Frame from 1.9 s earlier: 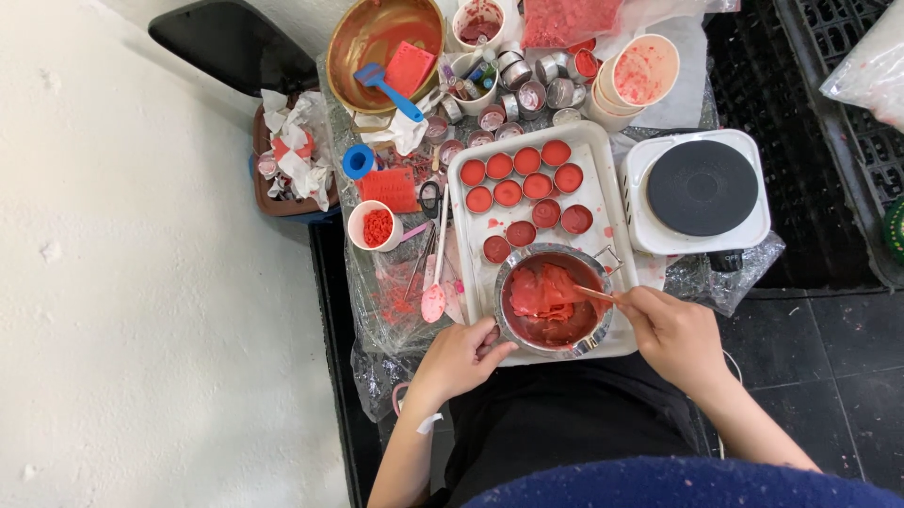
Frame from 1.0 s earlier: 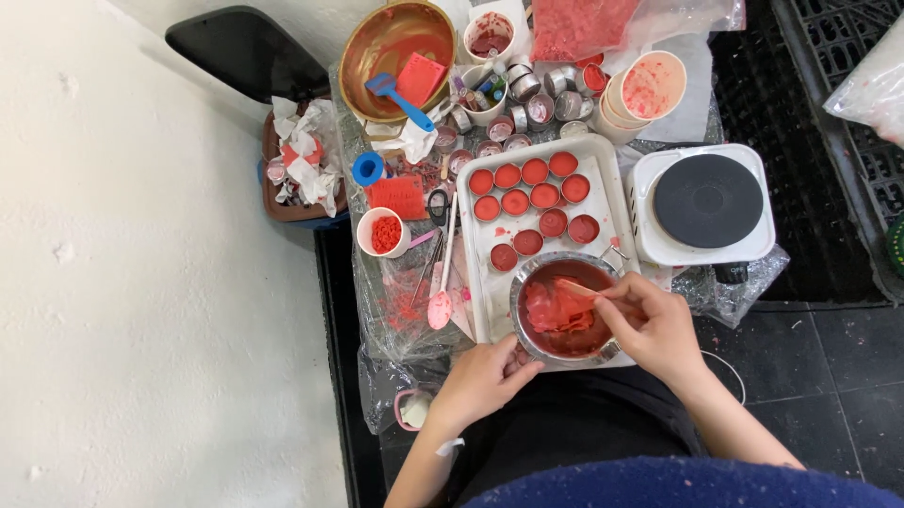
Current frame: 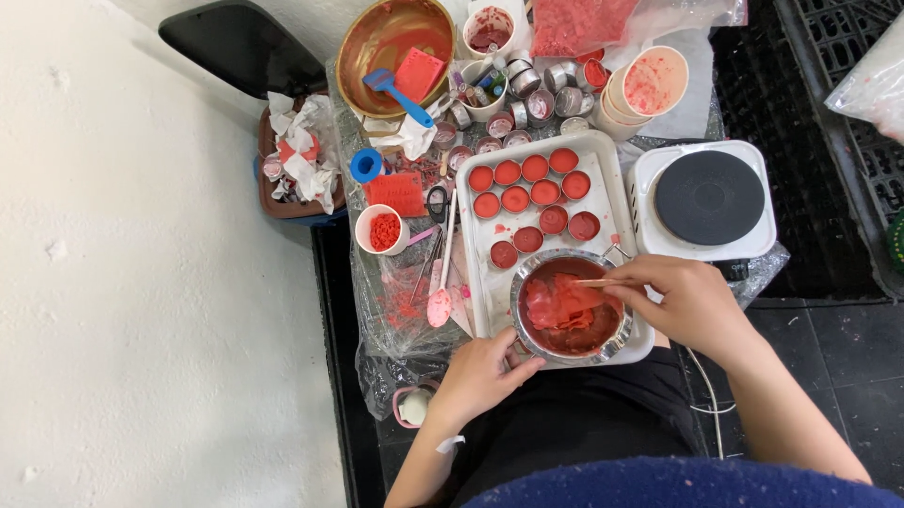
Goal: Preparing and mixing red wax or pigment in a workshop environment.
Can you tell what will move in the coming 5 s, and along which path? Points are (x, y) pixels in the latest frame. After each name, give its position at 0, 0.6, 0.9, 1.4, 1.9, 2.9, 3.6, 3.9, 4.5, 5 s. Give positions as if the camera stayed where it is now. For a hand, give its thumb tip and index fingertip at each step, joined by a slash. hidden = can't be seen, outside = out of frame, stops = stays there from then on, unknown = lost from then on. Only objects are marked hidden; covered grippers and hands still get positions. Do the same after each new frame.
wooden stirring stick: (600, 282) (585, 279) (579, 301) (579, 311) (584, 313) (598, 267) (600, 286) (587, 311) (592, 263) (601, 269)
soft red wax lump: (557, 302) (557, 302) (557, 302) (557, 302) (557, 302) (542, 286) (547, 284) (559, 288) (546, 286) (544, 287)
left hand: (541, 364)/(513, 356) (517, 336)/(494, 312) (557, 320)/(553, 287) (559, 321)/(552, 307) (553, 323)/(549, 307) (534, 355)/(511, 356) (536, 352)/(513, 348) (541, 353)/(521, 345) (540, 352)/(516, 346) (541, 351)/(526, 345)
right hand: (609, 292)/(607, 281) (606, 290)/(586, 287) (600, 308)/(583, 301) (589, 323)/(590, 313) (594, 321)/(602, 307) (649, 289)/(616, 268) (651, 313)/(622, 288) (630, 327)/(604, 303) (639, 296)/(609, 257) (627, 281)/(615, 265)

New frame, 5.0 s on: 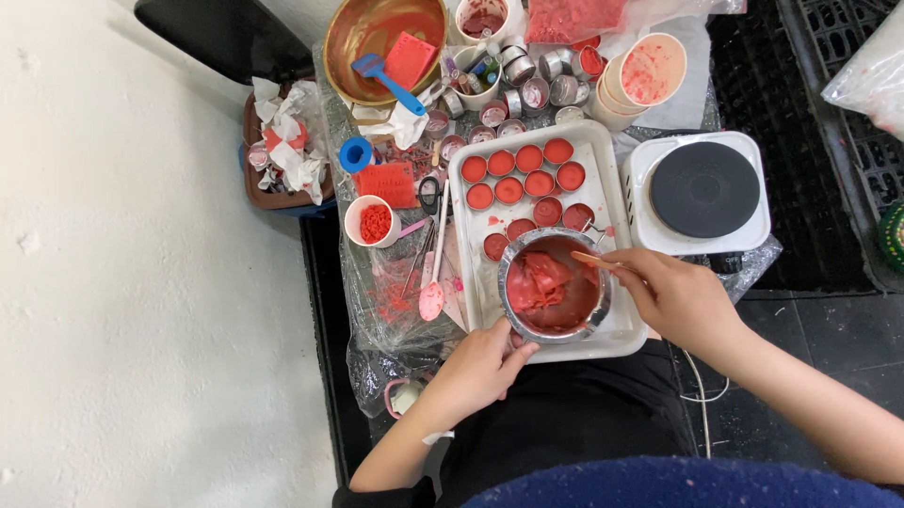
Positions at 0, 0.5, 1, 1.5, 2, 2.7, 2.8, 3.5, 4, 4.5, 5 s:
wooden stirring stick: (595, 261) (593, 263) (590, 258) (591, 256) (588, 255) (587, 258) (588, 258) (581, 267) (567, 282) (565, 281) (571, 295)
soft red wax lump: (537, 281) (535, 294) (541, 294) (548, 294) (556, 293) (560, 300) (559, 300) (551, 298) stops
left hand: (535, 345)/(519, 339) (534, 358)/(505, 364) (577, 269)/(564, 268) (567, 264)/(560, 262) (539, 273)/(531, 274) (558, 262)/(544, 268) (553, 262)/(542, 267) (539, 292)/(535, 276) (539, 292)/(531, 284) (565, 297)/(558, 283) (525, 308)/(535, 289)
right hand: (621, 273)/(608, 257) (614, 282)/(608, 261) (606, 276)/(600, 259) (610, 277)/(605, 260) (610, 278)/(605, 259) (608, 278)/(603, 259) (610, 278)/(603, 259) (603, 283)/(598, 267) (590, 296)/(584, 282) (578, 295)/(577, 290) (584, 304)/(580, 293)

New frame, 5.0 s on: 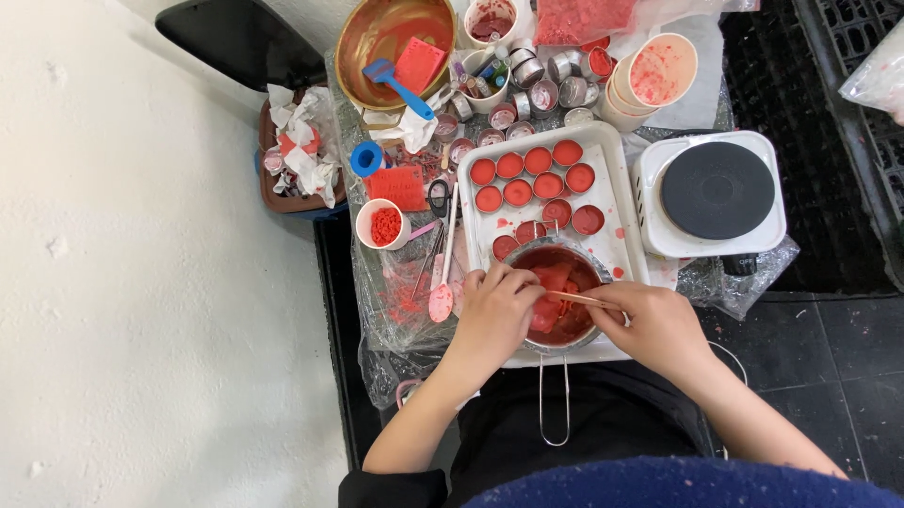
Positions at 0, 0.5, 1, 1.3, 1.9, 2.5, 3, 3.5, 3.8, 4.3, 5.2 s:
wooden stirring stick: (576, 298) (585, 288) (566, 300) (575, 290) (583, 289) (581, 274) (585, 267) (590, 268) (588, 269) (591, 266) (579, 284)
left hand: (530, 310)/(540, 292) (550, 264)/(544, 254) (549, 309)/(547, 294) (547, 307)/(538, 300) (533, 299)/(530, 286) (527, 301)/(526, 287) (541, 283)/(540, 275) (539, 292)/(545, 283) (530, 293)/(545, 259) (532, 283)/(531, 254) (552, 317)/(550, 292)
right hand: (590, 307)/(586, 296) (583, 300)/(587, 284) (575, 310)/(578, 300) (582, 302)/(586, 294) (590, 301)/(586, 286) (585, 289)/(580, 269) (591, 281)/(593, 264) (594, 282)/(597, 264) (593, 285)/(595, 268) (585, 290)/(587, 276) (562, 304)/(567, 286)

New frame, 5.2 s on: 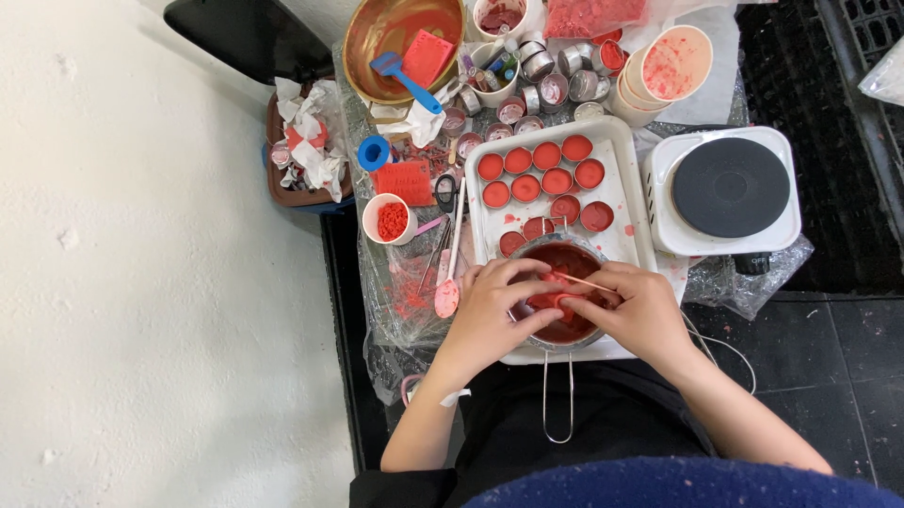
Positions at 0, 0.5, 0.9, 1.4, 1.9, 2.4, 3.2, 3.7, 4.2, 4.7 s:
wooden stirring stick: (585, 284) (570, 283) (559, 301) (555, 304) (442, 293) (419, 250) (613, 288) (624, 287) (506, 260) (418, 240)
soft red wax lump: (557, 292) (557, 297) (554, 300) (554, 300) (547, 305) (536, 309) (587, 311) stops
left hand: (557, 317)/(556, 291) (553, 319)/(540, 299) (539, 314)/(527, 314) (544, 329)/(541, 299) (450, 301)/(441, 298) (411, 289)/(407, 277) (556, 315)/(558, 296) (550, 314)/(552, 300) (528, 315)/(526, 308) (438, 290)/(432, 275)
right hand: (567, 304)/(573, 286) (568, 316)/(574, 278) (580, 293)/(588, 290) (579, 305)/(578, 291) (578, 282)/(583, 282) (551, 305)/(544, 293) (581, 295)/(573, 289) (595, 290)/(589, 280) (567, 318)/(567, 292) (583, 313)/(586, 297)

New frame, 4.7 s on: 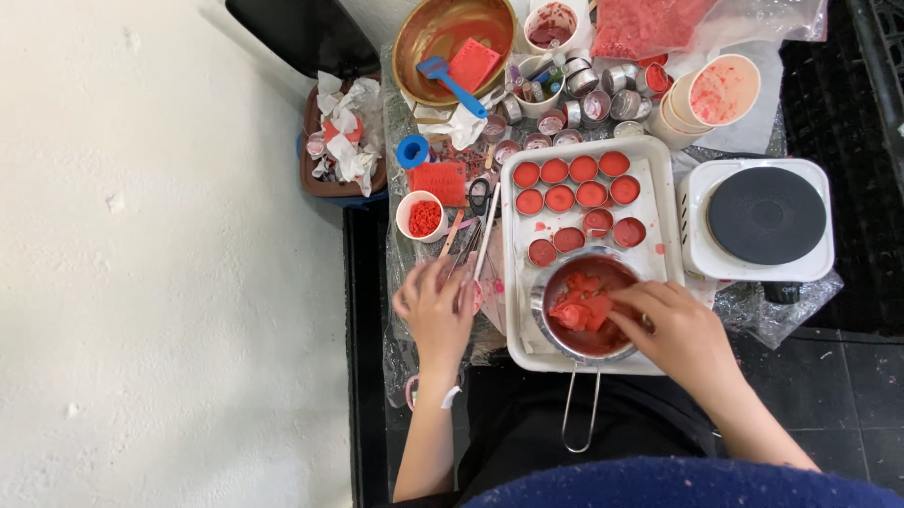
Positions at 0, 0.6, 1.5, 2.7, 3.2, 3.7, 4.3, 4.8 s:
steel melting pot with wire handle: (592, 303) (635, 306) (633, 306) (617, 312) (622, 311) (622, 311) (616, 313) (613, 313)
left hand: (467, 284)/(463, 270) (549, 316)/(548, 299) (554, 304)/(564, 280) (559, 286)/(551, 283) (603, 316)/(596, 310) (592, 331)/(610, 297) (610, 346)/(604, 324) (597, 339)/(601, 320)
right hand: (612, 319)/(616, 303) (675, 305)/(673, 288) (670, 302)/(666, 285) (635, 303)/(638, 296) (656, 302)/(649, 287) (636, 334)/(635, 280) (639, 344)/(612, 309) (615, 350)/(631, 342)

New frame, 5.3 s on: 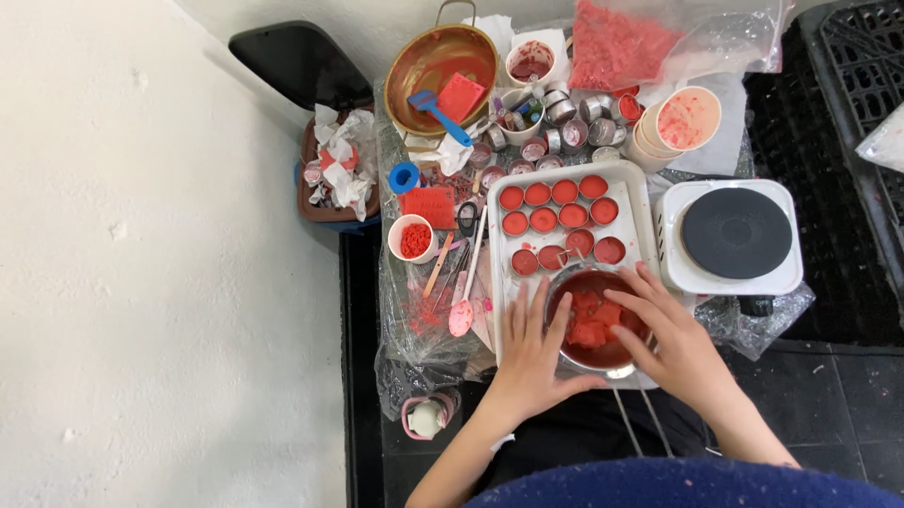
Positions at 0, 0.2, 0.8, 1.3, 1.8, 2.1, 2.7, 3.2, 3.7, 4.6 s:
zip bag of red wax shavings: (664, 44) (664, 44) (664, 44) (664, 44) (664, 44) (664, 44) (664, 44) (656, 59) (689, 38) (506, 174)
left hand: (604, 395)/(563, 297) (599, 392)/(553, 306) (555, 352)/(536, 304) (546, 265)/(543, 228) (535, 271)/(532, 233) (543, 279)/(541, 229) (589, 149)/(585, 151) (616, 114)/(593, 67) (609, 89)/(607, 64) (443, 234)/(450, 219)
right hand: (615, 334)/(614, 290) (598, 333)/(602, 322) (599, 338)/(602, 328) (603, 331)/(602, 319) (604, 330)/(606, 318) (626, 337)/(594, 317) (698, 238)/(697, 226) (744, 56)/(748, 61) (767, 13)/(751, 20) (587, 149)/(569, 156)

